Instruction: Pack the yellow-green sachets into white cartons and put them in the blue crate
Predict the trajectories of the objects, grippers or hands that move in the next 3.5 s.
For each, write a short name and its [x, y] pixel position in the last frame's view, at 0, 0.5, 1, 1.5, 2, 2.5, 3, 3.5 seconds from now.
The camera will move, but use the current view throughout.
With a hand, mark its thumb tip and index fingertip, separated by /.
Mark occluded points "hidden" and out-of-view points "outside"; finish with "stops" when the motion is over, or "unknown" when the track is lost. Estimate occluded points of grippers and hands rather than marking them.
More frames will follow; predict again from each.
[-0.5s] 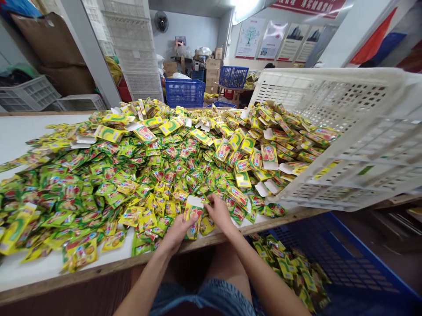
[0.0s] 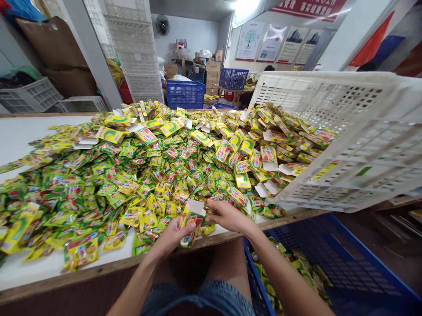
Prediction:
small yellow carton with white flap: [191, 225] [193, 232] [191, 236] [189, 231] [194, 225] [186, 224] [188, 225] [186, 229]
yellow-green sachet: [208, 209] [204, 204] [196, 208] hidden hidden hidden hidden hidden
left hand: [196, 223]/[198, 223] [204, 230]/[201, 227] [200, 230]/[197, 230] [197, 228]/[194, 221] [192, 221]/[187, 209] [181, 217]/[178, 207] [187, 215]/[188, 213] [175, 228]/[175, 212]
right hand: [207, 218]/[204, 215] [204, 204]/[208, 206] [199, 209]/[197, 207] [195, 220]/[193, 219] [200, 216]/[202, 212] [192, 212]/[189, 206] [190, 212]/[189, 213] [194, 220]/[192, 217]

